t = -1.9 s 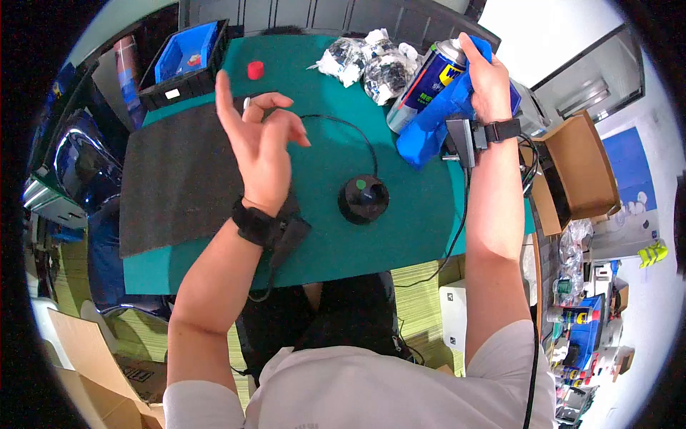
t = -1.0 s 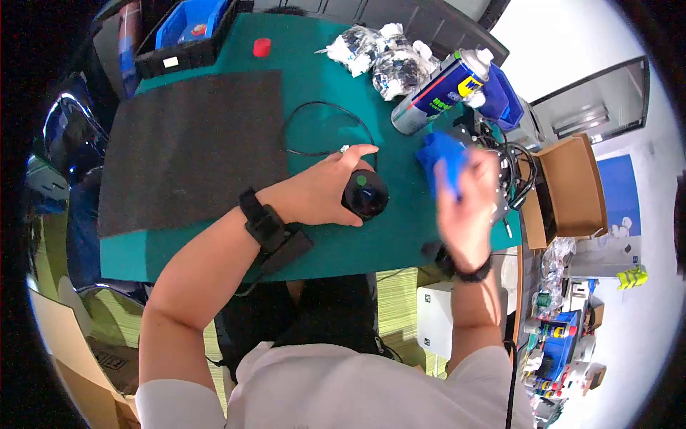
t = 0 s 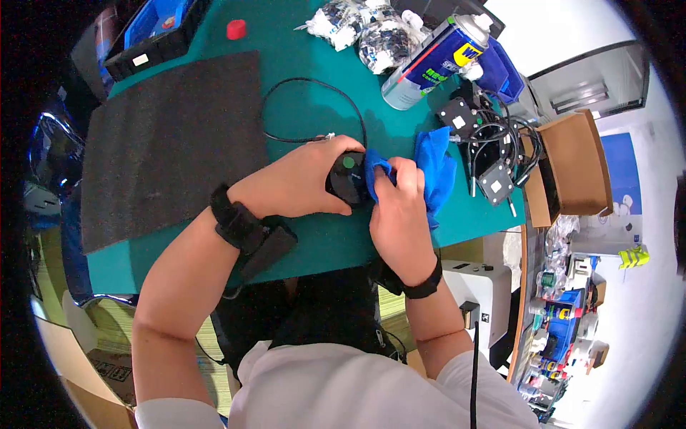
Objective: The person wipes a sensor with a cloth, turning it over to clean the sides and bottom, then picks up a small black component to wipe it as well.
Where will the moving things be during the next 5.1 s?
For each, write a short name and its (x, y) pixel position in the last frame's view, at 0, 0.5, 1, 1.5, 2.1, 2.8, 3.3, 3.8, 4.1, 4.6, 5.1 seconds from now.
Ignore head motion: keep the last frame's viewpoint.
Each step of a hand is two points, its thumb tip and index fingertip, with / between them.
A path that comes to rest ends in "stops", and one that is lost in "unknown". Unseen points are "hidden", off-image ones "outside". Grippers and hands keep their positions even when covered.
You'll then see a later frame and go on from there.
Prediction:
blue cleaning cloth: (429, 172) (431, 169) (423, 175) (427, 167) (416, 176) (404, 170) (409, 177) (421, 168) (420, 168) (419, 168) (408, 182)
round black sensor with cable: (349, 178) (349, 176) (350, 176) (348, 178) (348, 177) (342, 164) (347, 175) (349, 180) (349, 178) (347, 178) (342, 167)
left hand: (344, 211)/(360, 153) (345, 211)/(360, 143) (341, 212)/(359, 143) (340, 213)/(360, 142) (335, 210)/(360, 140) (336, 212)/(359, 134) (333, 212)/(357, 135) (332, 212)/(361, 138) (332, 211)/(361, 136) (333, 212)/(361, 136) (330, 203)/(360, 132)
right hand: (384, 198)/(377, 172) (376, 195)/(372, 176) (377, 215)/(368, 198) (383, 190)/(373, 175) (380, 221)/(363, 202) (356, 208)/(341, 192) (377, 226)/(361, 207) (393, 219)/(381, 197) (395, 221)/(388, 192) (387, 206)/(380, 181) (348, 212)/(340, 193)

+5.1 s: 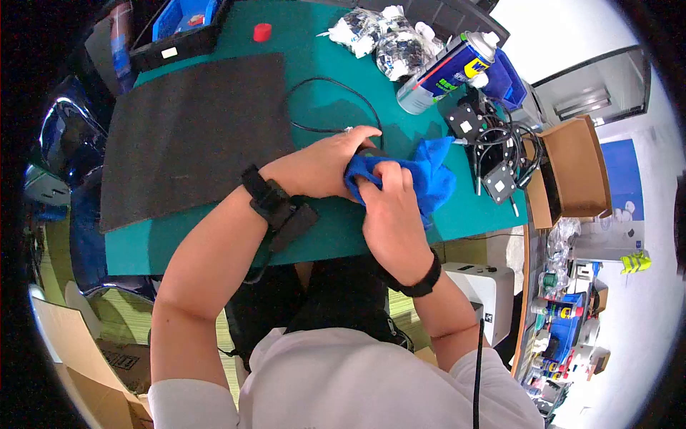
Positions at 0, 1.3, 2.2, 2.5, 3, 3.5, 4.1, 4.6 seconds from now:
blue cleaning cloth: (423, 175) (423, 203) (443, 211) (435, 208) (417, 182) (411, 185) (413, 185) (377, 150)
round black sensor with cable: (366, 161) (371, 173) (368, 176) (368, 176) (368, 176) (362, 167) stops
left hand: (352, 194)/(381, 131) (385, 187)/(395, 140) (383, 161)/(388, 133) (379, 140)/(385, 126) (362, 133)/(367, 132) (346, 167)/(368, 143) (347, 193)/(373, 126) (348, 194)/(366, 123)
right hand: (371, 200)/(363, 183) (445, 192)/(430, 166) (503, 191)/(480, 183) (480, 187)/(460, 186) (422, 208)/(419, 200) (375, 207)/(369, 198) (370, 201)/(367, 189) (379, 166)/(376, 160)

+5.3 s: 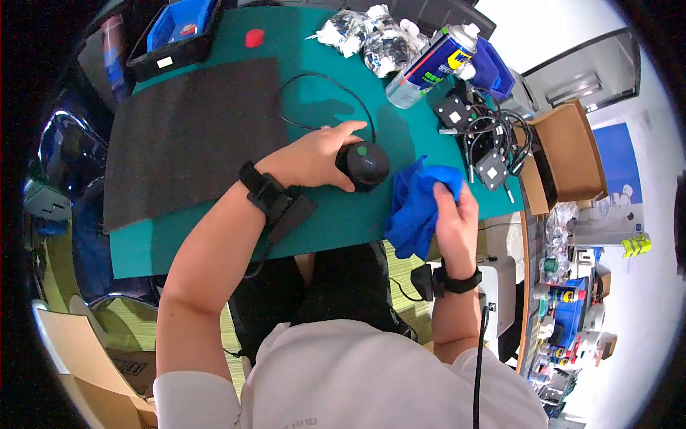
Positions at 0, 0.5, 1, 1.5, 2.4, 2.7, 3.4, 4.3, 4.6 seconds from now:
blue cleaning cloth: (416, 206) (388, 200) (386, 196) (414, 197) (379, 161) (372, 146) (439, 202) (487, 211) (475, 217)
left hand: (346, 190)/(365, 121) (346, 187)/(365, 122) (346, 189)/(366, 122) (342, 188)/(367, 123) (345, 189)/(365, 121) (346, 191)/(364, 124) (344, 190)/(364, 123) (458, 167)/(462, 124) (439, 192)/(433, 176)
right hand: (439, 186)/(432, 178) (392, 199)/(390, 182) (389, 207)/(386, 188) (371, 203)/(368, 187) (382, 174)/(381, 169) (376, 164)/(376, 161) (468, 190)/(454, 166) (559, 183)/(519, 151) (550, 200)/(521, 180)

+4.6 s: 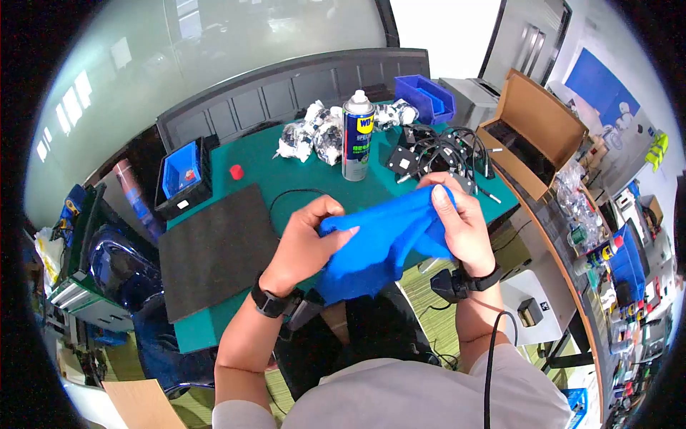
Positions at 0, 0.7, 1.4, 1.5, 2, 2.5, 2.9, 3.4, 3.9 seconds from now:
blue cleaning cloth: (384, 241) (432, 266) (450, 250) (449, 260) (410, 269) (393, 257) (403, 260) (426, 209) (381, 136)
left hand: (356, 236)/(343, 228) (413, 276)/(415, 215) (431, 345)/(425, 327) (416, 287)/(410, 265) (389, 250)/(385, 246) (366, 232)/(378, 225) (380, 247)/(392, 235) (346, 211)/(349, 204) (282, 187)/(287, 188)
right hand: (437, 194)/(413, 194) (462, 219)/(424, 231) (447, 228)/(441, 211) (449, 242)/(434, 219) (421, 241)/(410, 223) (431, 234)/(405, 234) (461, 221)/(430, 216) (447, 129)/(441, 132) (356, 90)/(378, 80)

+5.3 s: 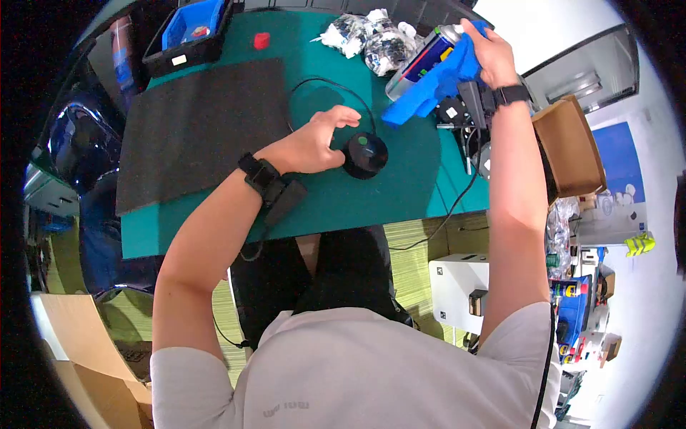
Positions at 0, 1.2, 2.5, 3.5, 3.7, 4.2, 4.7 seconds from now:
blue cleaning cloth: (437, 86) (401, 158) (404, 176) (418, 162) (408, 169) (388, 160) (389, 176)
round black sensor with cable: (364, 156) (362, 150) (364, 153) (355, 155) (364, 150) (363, 148) (368, 135)
left hand: (341, 159)/(357, 114) (356, 181)/(357, 134) (342, 171)/(355, 133) (348, 176)/(355, 133) (342, 164)/(351, 128) (350, 175)/(352, 130) (364, 165)/(367, 110)
right hand: (466, 22)/(465, 28) (377, 178)/(367, 165) (358, 197)/(358, 188) (374, 154)/(371, 144) (362, 185)/(356, 172) (401, 148)/(387, 130) (403, 164)/(398, 145)

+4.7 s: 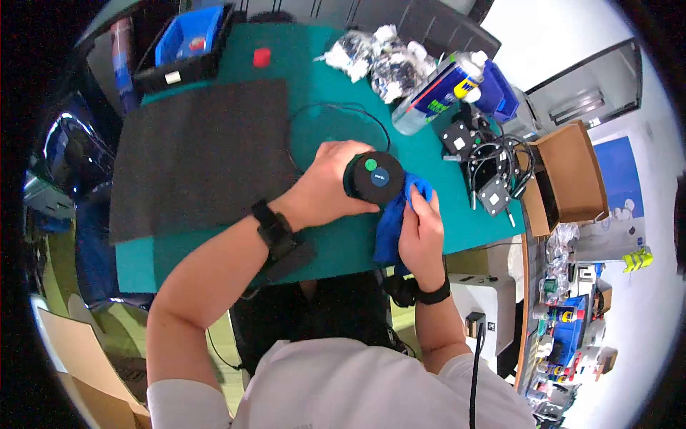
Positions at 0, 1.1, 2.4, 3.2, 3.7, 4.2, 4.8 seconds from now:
blue cleaning cloth: (393, 220) (442, 92) (415, 105) (411, 111) (398, 100) (399, 97) (413, 87)
round black sensor with cable: (374, 178) (393, 1) (393, 18) (381, 9) (377, 7) (378, 13) (393, 45)
left hand: (369, 209)/(373, 150) (427, 79)/outside (423, 84)/outside (412, 77)/outside (397, 66)/outside (397, 60)/outside (384, 89)/outside
right hand: (409, 207)/(405, 186) (492, 54)/(485, 19) (470, 61)/(464, 37) (469, 67)/(467, 50) (416, 72)/(434, 27) (397, 94)/(401, 83) (400, 90)/(424, 90)

